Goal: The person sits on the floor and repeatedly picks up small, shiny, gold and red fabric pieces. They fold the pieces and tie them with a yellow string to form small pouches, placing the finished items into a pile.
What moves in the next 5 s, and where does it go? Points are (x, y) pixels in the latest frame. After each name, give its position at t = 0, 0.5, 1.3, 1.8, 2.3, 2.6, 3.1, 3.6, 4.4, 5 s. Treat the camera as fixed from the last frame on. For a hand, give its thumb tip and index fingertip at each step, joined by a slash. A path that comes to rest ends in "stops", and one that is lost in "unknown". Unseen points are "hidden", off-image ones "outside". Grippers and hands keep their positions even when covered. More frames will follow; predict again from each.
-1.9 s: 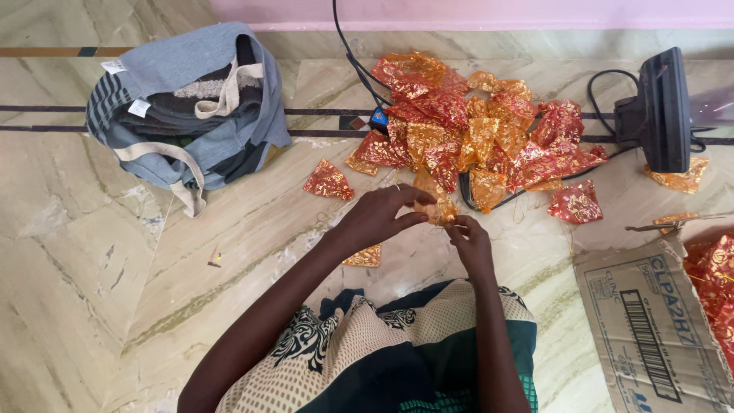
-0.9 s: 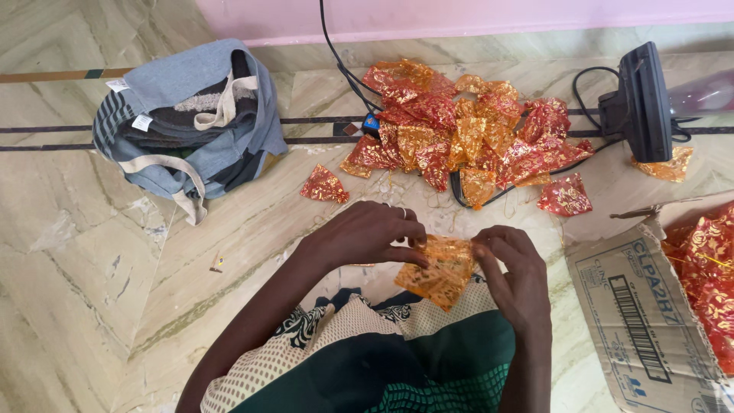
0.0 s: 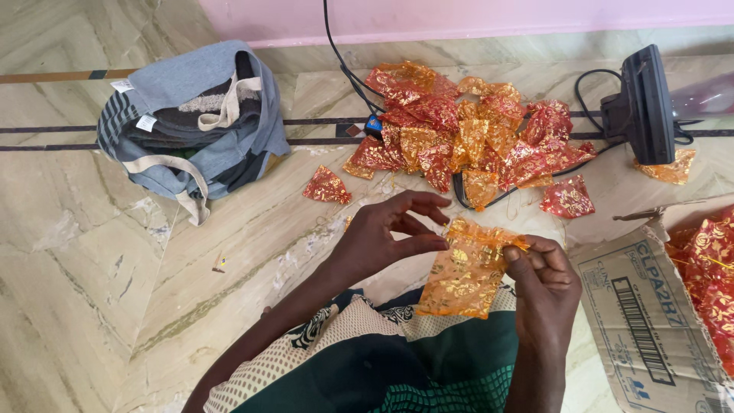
orange and gold drawstring pouch: (466, 270) (450, 254) (456, 284) (438, 272) (445, 294) (430, 292) (447, 271) (435, 301) (472, 298) (609, 266)
left hand: (439, 244)/(441, 208) (421, 218)/(420, 207) (411, 213)/(414, 208) (406, 214)/(410, 209) (409, 231)/(412, 221) (403, 244)/(409, 227) (426, 258)/(432, 244) (404, 230)/(409, 219) (389, 203)/(390, 177) (427, 274)/(444, 253)
right hand: (514, 252)/(522, 238) (518, 245)/(514, 238) (536, 250)/(534, 251) (538, 254)/(523, 253) (543, 256)/(537, 244) (501, 260)/(497, 255) (500, 257)/(507, 228) (448, 270)/(448, 256) (474, 278)/(466, 252) (643, 268)/(663, 248)

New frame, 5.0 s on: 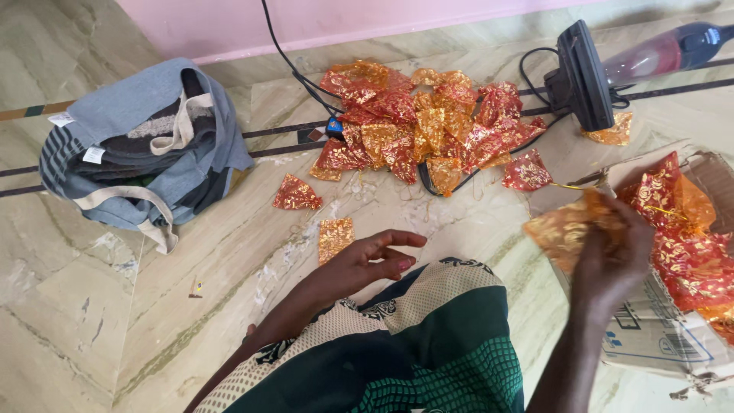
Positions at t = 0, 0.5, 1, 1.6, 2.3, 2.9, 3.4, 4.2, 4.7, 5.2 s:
orange and gold drawstring pouch: (570, 231) (681, 224) (671, 230) stops
red and gold drawstring pouch: (400, 155) (400, 155) (400, 155) (400, 155) (409, 229) (406, 255) (392, 223) (408, 252) (413, 244) (410, 242)
left hand: (406, 264)/(420, 241) (404, 271)/(420, 261) (395, 270)/(410, 262) (400, 270)/(413, 264) (398, 240)/(399, 202) (398, 228)/(398, 214) (378, 201)/(378, 184) (404, 235)/(398, 218) (391, 222)/(393, 213) (392, 227)/(388, 218)
right hand: (600, 228)/(614, 207) (682, 253)/(692, 255) (635, 217)/(650, 208) (402, 209)/(404, 184) (419, 245)/(415, 228) (464, 247)/(470, 211) (409, 236)/(397, 233) (433, 238)/(428, 225) (453, 233)/(445, 223) (451, 235)/(448, 227)

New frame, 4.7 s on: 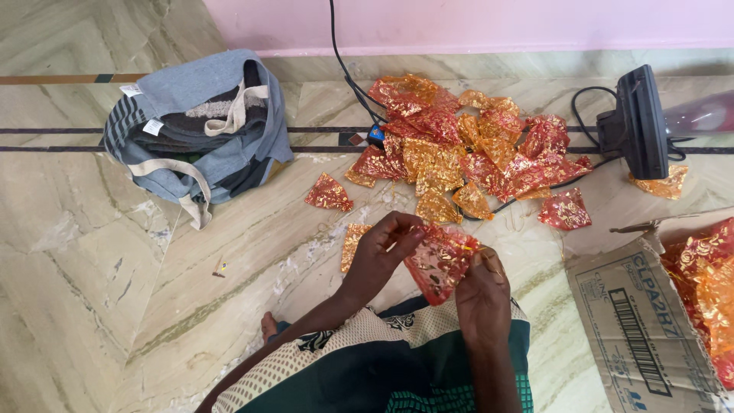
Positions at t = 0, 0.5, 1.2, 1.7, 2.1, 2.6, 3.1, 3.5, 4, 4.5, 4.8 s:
red and gold drawstring pouch: (438, 260) (436, 259) (426, 282) (426, 273) (424, 290) (438, 312) (447, 284) (463, 271) (434, 231) (440, 227) (442, 231)
left hand: (422, 235)/(423, 227) (421, 241)/(419, 231) (424, 242)/(425, 237) (429, 272)/(427, 224) (429, 285)/(432, 268) (425, 287)/(418, 265) (419, 273)/(413, 258) (422, 263)/(423, 251) (424, 265)/(428, 244) (420, 246)/(424, 234) (415, 240)/(420, 229)
right hand: (481, 256)/(474, 246) (478, 258)/(476, 249) (472, 276)/(483, 244) (457, 278)/(464, 263) (450, 291)/(449, 272) (469, 300)/(473, 280) (488, 289)/(477, 273) (486, 276)/(506, 238) (466, 277)/(477, 254) (456, 275)/(457, 257) (481, 268)/(460, 257)

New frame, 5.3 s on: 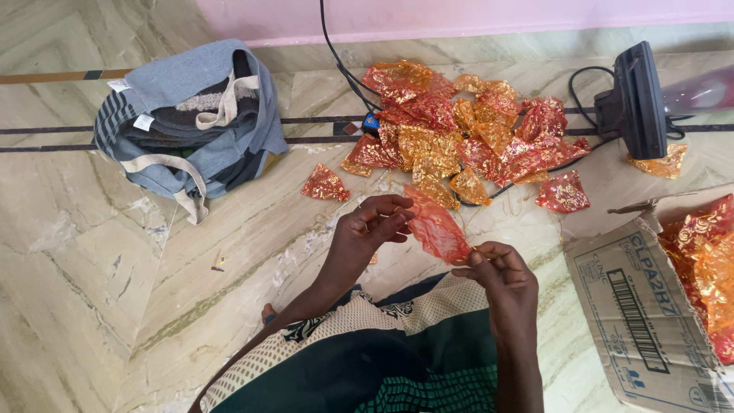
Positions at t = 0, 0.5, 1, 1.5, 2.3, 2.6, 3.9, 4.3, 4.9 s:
red and gold drawstring pouch: (436, 228) (445, 239) (443, 241) (468, 218) (402, 265) (428, 248) hidden hidden hidden
red and gold drawstring pouch: (562, 193) (562, 193) (562, 193) (562, 193) (562, 193) (562, 193) (562, 193) (555, 200) (466, 200)
left hand: (399, 219)/(409, 210) (384, 211)/(398, 220) (369, 203)/(384, 224) (347, 188)/(369, 207) (415, 274)/(417, 228) (407, 264)/(410, 252) (457, 376)/(471, 370) unknown
right hand: (477, 257)/(474, 248) (516, 252)/(517, 243) (539, 252)/(538, 242) (576, 252)/(580, 238) (445, 265)/(432, 265) (468, 263)/(468, 238) (520, 227)/(530, 208) (523, 237)/(536, 212) (503, 216)/(506, 214)

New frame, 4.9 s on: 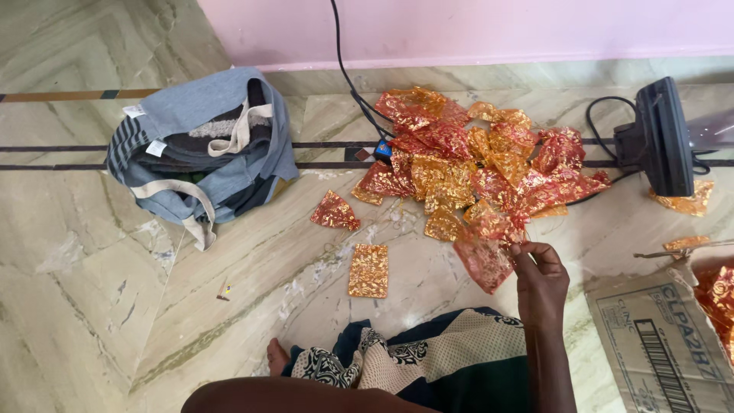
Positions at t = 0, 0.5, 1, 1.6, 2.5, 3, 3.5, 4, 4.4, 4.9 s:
red and gold drawstring pouch: (487, 247) (487, 269) (467, 232) (468, 285) (457, 382) (423, 411) (387, 331) (458, 288) (463, 255) (421, 227)
left hand: outside (487, 322)/(502, 276) (473, 218)/(463, 202) (474, 248)/(469, 232) (428, 282)/(435, 234) (365, 363)/(380, 314) (400, 208)/(395, 185) (432, 256)/(421, 229) (417, 348)/(425, 341) (442, 186)/(433, 181)
right hand: (519, 250)/(523, 248) (514, 261)/(517, 245) (539, 249)/(550, 230) (501, 258)/(503, 244) (513, 278)/(511, 267) (483, 271)/(485, 260) (440, 224)/(435, 213) (468, 213)/(470, 211) (480, 207)/(479, 206) (465, 191)/(465, 187)

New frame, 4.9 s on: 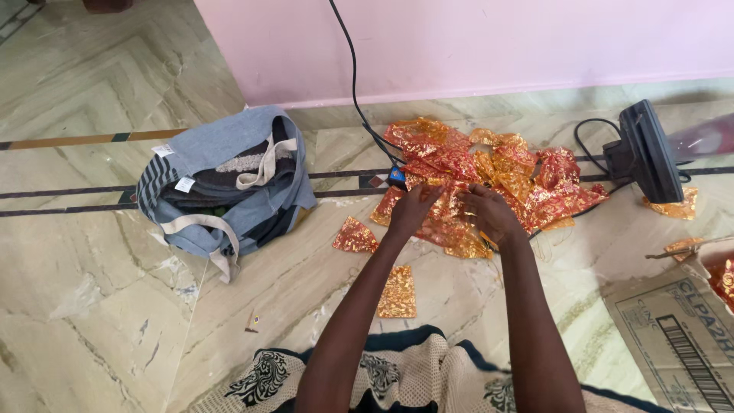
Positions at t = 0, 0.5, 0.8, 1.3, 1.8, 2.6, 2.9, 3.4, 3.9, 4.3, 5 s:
red and gold drawstring pouch: (445, 216) (457, 236) (475, 247) (452, 241) (451, 254) (460, 272) (441, 292) (462, 269) (461, 262) (454, 263) (455, 248)
left hand: (444, 189)/(432, 186) (447, 205)/(442, 195) (467, 223)/(468, 218) (432, 224)/(433, 219) (436, 230)/(437, 222) (464, 244)/(459, 233) (444, 245)/(445, 241) (429, 235)/(439, 229) (446, 240)/(447, 226) (434, 232)/(432, 224) (418, 226)/(421, 217)
right hand: (464, 193)/(462, 190) (483, 211)/(487, 200) (516, 225)/(507, 223) (531, 230)/(529, 222) (466, 222)/(465, 214) (484, 238)/(481, 234) (478, 247)/(468, 252) (483, 247)/(478, 241) (489, 237)/(482, 232) (487, 244)/(482, 221) (498, 235)/(499, 224)

